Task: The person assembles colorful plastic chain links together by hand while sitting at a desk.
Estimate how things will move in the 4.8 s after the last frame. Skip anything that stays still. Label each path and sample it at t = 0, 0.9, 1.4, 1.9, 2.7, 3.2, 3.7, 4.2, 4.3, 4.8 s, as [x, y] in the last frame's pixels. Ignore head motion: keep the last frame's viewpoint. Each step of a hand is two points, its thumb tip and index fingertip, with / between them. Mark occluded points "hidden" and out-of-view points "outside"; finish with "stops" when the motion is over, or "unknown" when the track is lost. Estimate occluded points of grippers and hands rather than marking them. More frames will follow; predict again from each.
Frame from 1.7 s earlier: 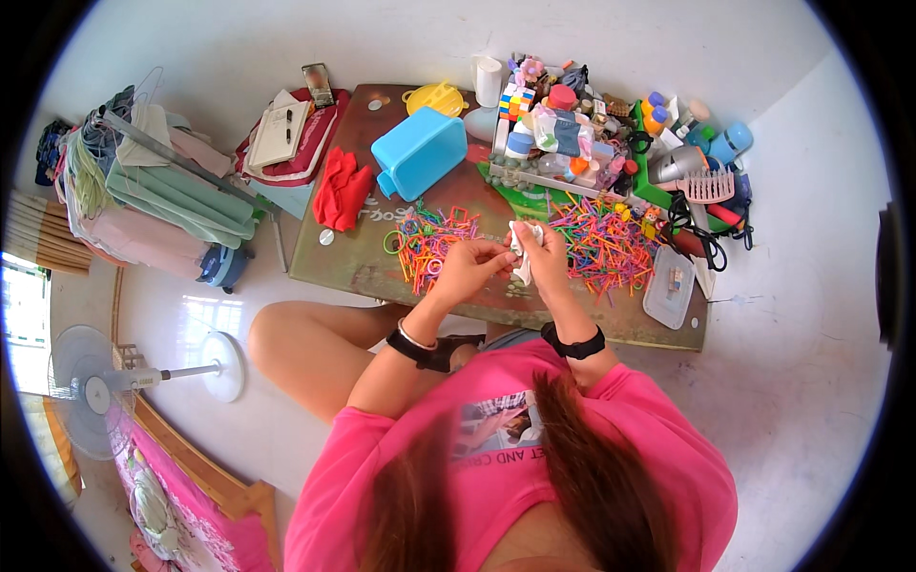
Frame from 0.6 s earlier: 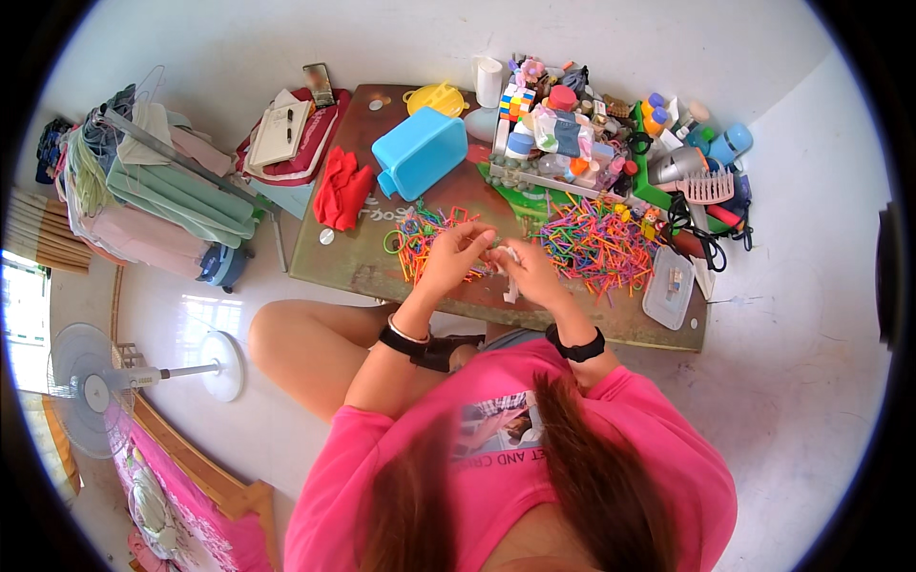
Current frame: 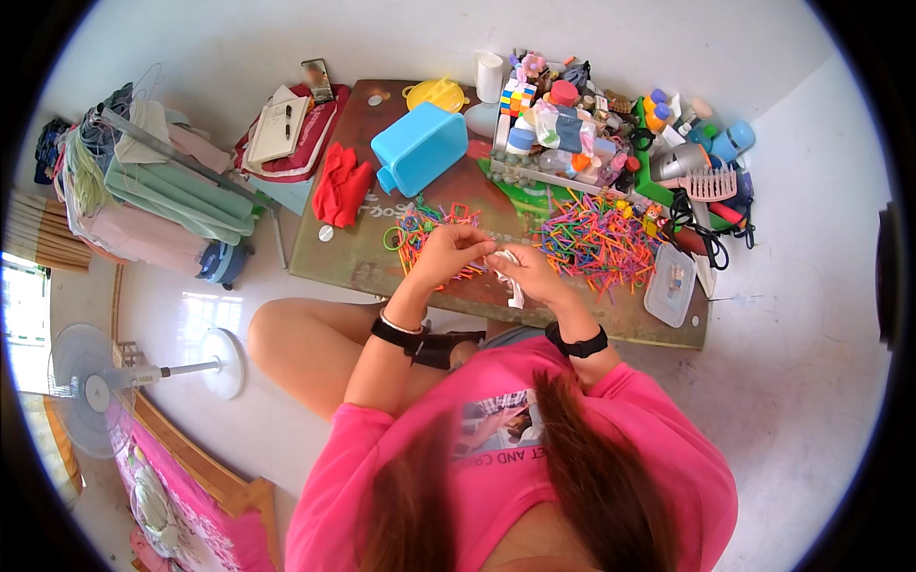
white wipe: [512, 279] [546, 247] [543, 246] [526, 252] [512, 257] [515, 252] [507, 256] [515, 252] [503, 250] [523, 251]
small plastic stick: [491, 250] [529, 237] hidden hidden hidden hidden hidden hidden hidden hidden
pink plastic stick: hidden hidden hidden hidden [505, 242] [502, 231] [497, 247] [474, 214] [487, 223] [511, 235]
left hand: [490, 247]/[491, 248] [480, 233]/[476, 228] [471, 239]/[467, 236] [474, 235]/[469, 232] [505, 257]/[499, 241] [498, 244]/[495, 228] [494, 247]/[491, 240] [468, 213]/[471, 218] [481, 222]/[485, 227] [503, 237]/[504, 242]
right hand: [491, 257]/[488, 265] [535, 238]/[538, 233] [535, 243]/[537, 229] [518, 250]/[517, 237] [515, 234]/[514, 240] [502, 236]/[500, 231] [494, 255]/[499, 249] [515, 230]/[502, 232] [506, 231]/[498, 228] [523, 225]/[510, 228]

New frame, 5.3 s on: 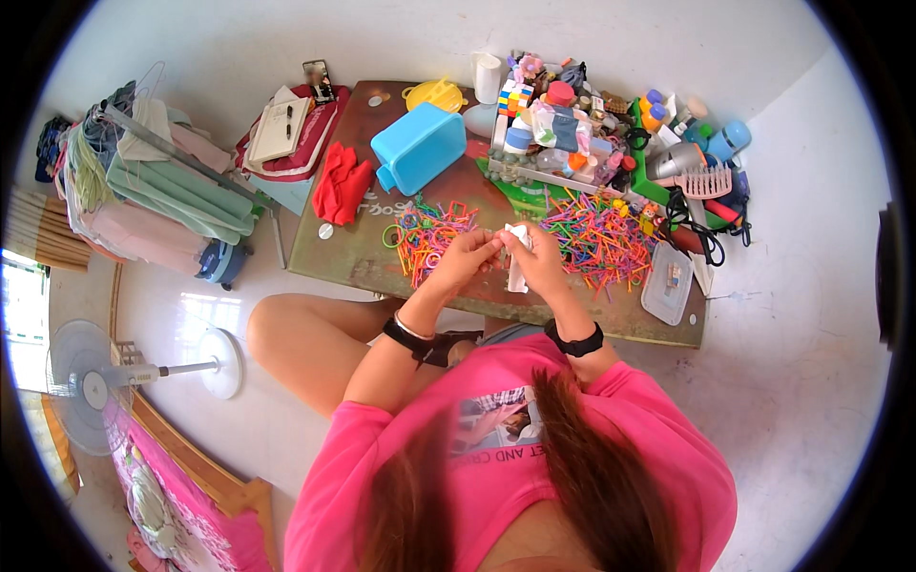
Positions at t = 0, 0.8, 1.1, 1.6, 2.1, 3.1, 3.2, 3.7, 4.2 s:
white wipe: [518, 253] [543, 242] [573, 233] [525, 253] [515, 250] [512, 248] [515, 245] [507, 258] [498, 269]
pink plastic stick: [501, 236] [525, 231] [561, 225] hidden hidden hidden hidden hidden hidden
pink plastic stick: hidden hidden hidden hidden [454, 222] [495, 236] [501, 245] [497, 235] [476, 230]
left hand: [499, 240]/[503, 246] [476, 235]/[475, 228] [467, 241]/[466, 234] [469, 238]/[465, 234] [462, 229]/[458, 227] [499, 245]/[494, 240] [500, 248]/[492, 241] [490, 243]/[486, 234] [472, 225]/[471, 227]
right hand: [504, 236]/[502, 235] [532, 233]/[532, 227] [568, 233]/[569, 226] [522, 242]/[520, 234] [513, 238]/[507, 230] [517, 224]/[506, 227] [514, 223]/[502, 227] [498, 239]/[505, 247] [487, 251]/[502, 258]

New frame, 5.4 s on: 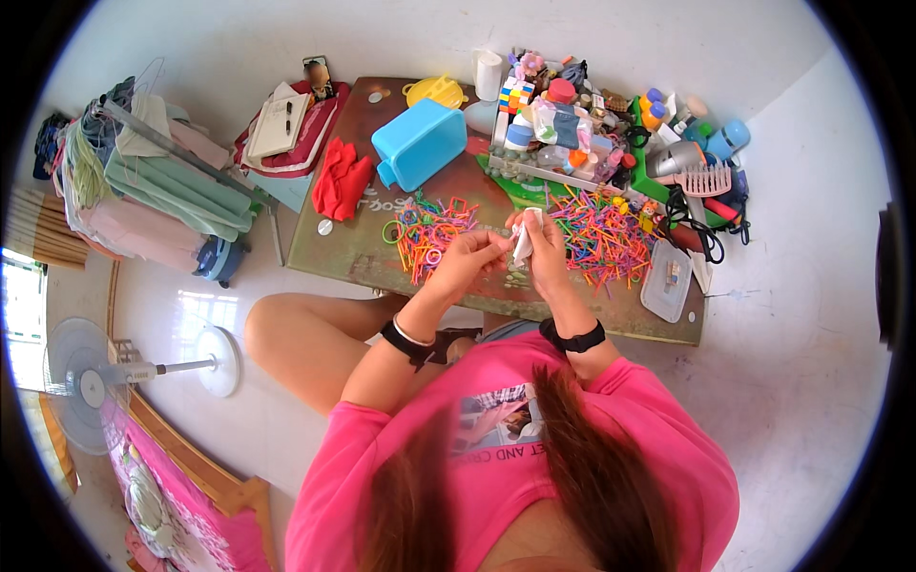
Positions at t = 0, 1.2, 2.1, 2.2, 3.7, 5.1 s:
white wipe: [527, 233] [508, 246] [501, 265] [499, 265] [530, 228] [510, 218]
pink plastic stick: [512, 236] [516, 217] [486, 233] [484, 231] [514, 248] [504, 238]
left hand: [504, 245]/[507, 250] [498, 235]/[504, 244] [480, 222]/[487, 232] [478, 220]/[485, 230] [509, 252]/[514, 262] [502, 244]/[505, 253]
right hand: [531, 212]/[516, 224] [511, 221]/[495, 227] [487, 246]/[491, 264] [486, 246]/[492, 262] [528, 216]/[522, 208] [511, 224]/[506, 218]

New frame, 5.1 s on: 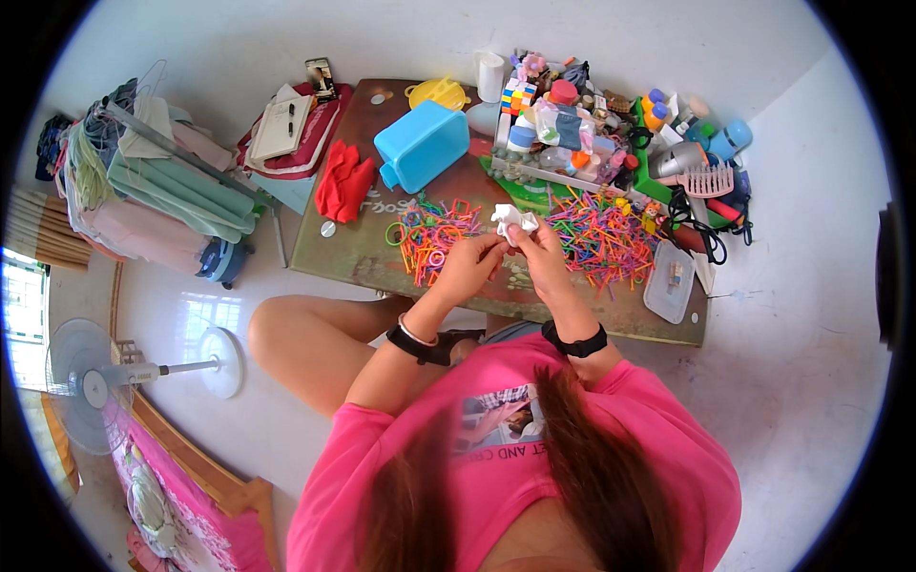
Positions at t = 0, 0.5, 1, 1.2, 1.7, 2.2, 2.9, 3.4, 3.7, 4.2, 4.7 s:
white wipe: [512, 220] [510, 223] [518, 227] [544, 212] [509, 235] [502, 248] [501, 253] [529, 228] [499, 228] [535, 217] [523, 229]
pink plastic stick: [507, 240] [499, 236] [505, 242] [505, 231] [487, 249] [485, 245] [481, 240] [500, 243] [512, 217] [503, 228] [509, 241]
left hand: [504, 246]/[508, 255] [498, 238]/[503, 248] [499, 250]/[499, 242] [499, 249]/[501, 247] [490, 236]/[490, 233] [491, 246]/[495, 237] [478, 236]/[474, 231] [489, 247]/[487, 251] [493, 235]/[495, 238] [493, 239]/[492, 244] [504, 249]/[500, 251]
right hand: [513, 226]/[508, 220] [524, 221]/[514, 222] [523, 226]/[521, 228] [541, 214]/[535, 215] [509, 231]/[506, 240] [502, 241]/[497, 258] [499, 254]/[501, 264] [526, 228]/[524, 232] [517, 225]/[503, 231] [539, 212]/[527, 211] [523, 221]/[513, 223]

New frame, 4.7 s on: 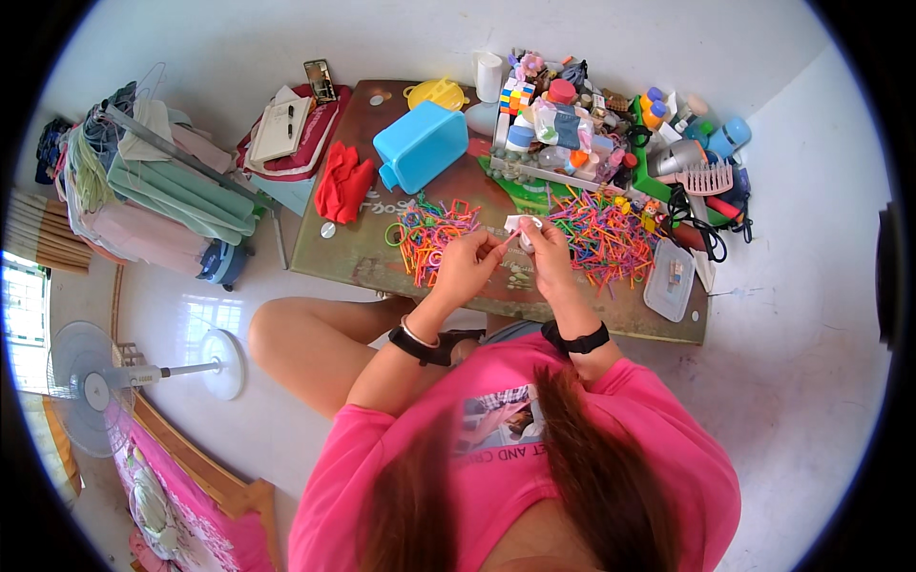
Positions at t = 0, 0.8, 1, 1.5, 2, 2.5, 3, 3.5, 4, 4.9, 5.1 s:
white wipe: [522, 229] [496, 262] [506, 253] [513, 236] [547, 223] [549, 237] [571, 233] [540, 244] [532, 249] [496, 242] [491, 243]
green plastic ring: [395, 235] [395, 235] [395, 235] [395, 235] [395, 235] [395, 235] [396, 233] [396, 232] [407, 212] hidden hidden
pink plastic stick: [508, 240] [483, 237] [492, 229] [500, 237] [508, 245] [522, 238] [556, 226] hidden hidden hidden hidden
left hand: [504, 249]/[500, 251] [477, 222]/[480, 219] [490, 233]/[492, 229] [511, 260]/[514, 261] [503, 258]/[507, 252] [484, 251]/[483, 240] [434, 223]/[431, 222] [396, 236]/[394, 236] [405, 218]/[402, 213] [489, 240]/[489, 236] [484, 242]/[485, 236]
right hand: [522, 221]/[512, 223] [487, 256]/[478, 259] [492, 251]/[484, 250] [507, 236]/[501, 228] [543, 216]/[535, 212] [536, 241]/[533, 236] [563, 235]/[562, 225] [543, 238]/[538, 232] [531, 236]/[531, 234] [501, 245]/[494, 213] [499, 252]/[488, 223]

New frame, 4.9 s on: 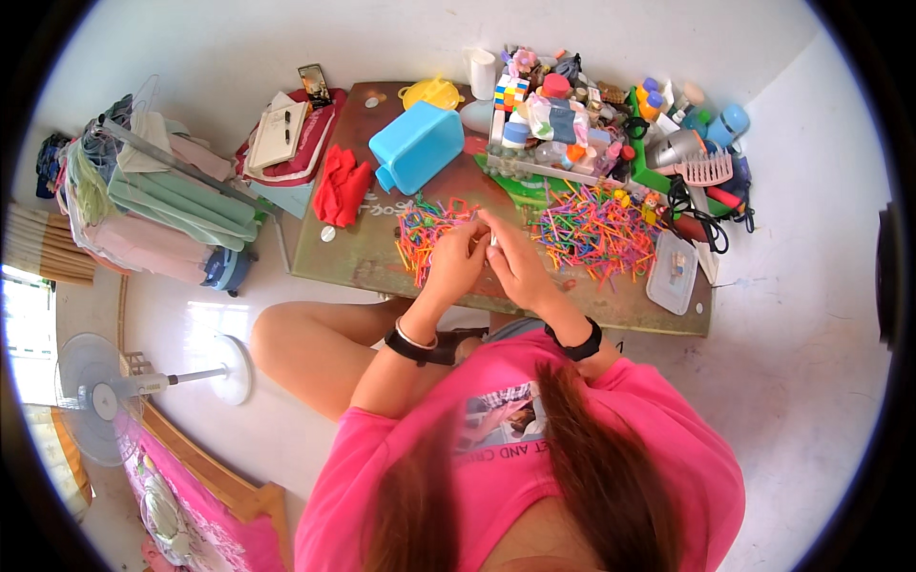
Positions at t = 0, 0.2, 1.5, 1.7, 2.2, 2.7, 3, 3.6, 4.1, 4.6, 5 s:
white wipe: [494, 240] [489, 241] [502, 236] [512, 226] [479, 277] [523, 219] [501, 228] [515, 247] [515, 242] [509, 244] [487, 234]
green plastic ring: hidden hidden hidden hidden [469, 208] [497, 227] [492, 227] [482, 227] [480, 225] [477, 223] [475, 242]
left hand: [488, 238]/[488, 234] [483, 240]/[483, 234] [494, 242]/[490, 238] [496, 241]/[494, 236] [466, 217]/[465, 219] [489, 230]/[490, 205] [493, 236]/[497, 220] [476, 225]/[482, 205] [464, 215]/[487, 206] [462, 213]/[487, 212] [461, 221]/[491, 227]
right hand: [499, 243]/[491, 211] [498, 250]/[486, 221] [517, 239]/[504, 209] [516, 232]/[511, 200] [478, 273]/[474, 265] [519, 222]/[521, 206] [502, 233]/[499, 219] [515, 252]/[508, 241] [516, 248]/[508, 238] [514, 245]/[506, 229] [487, 244]/[481, 226]

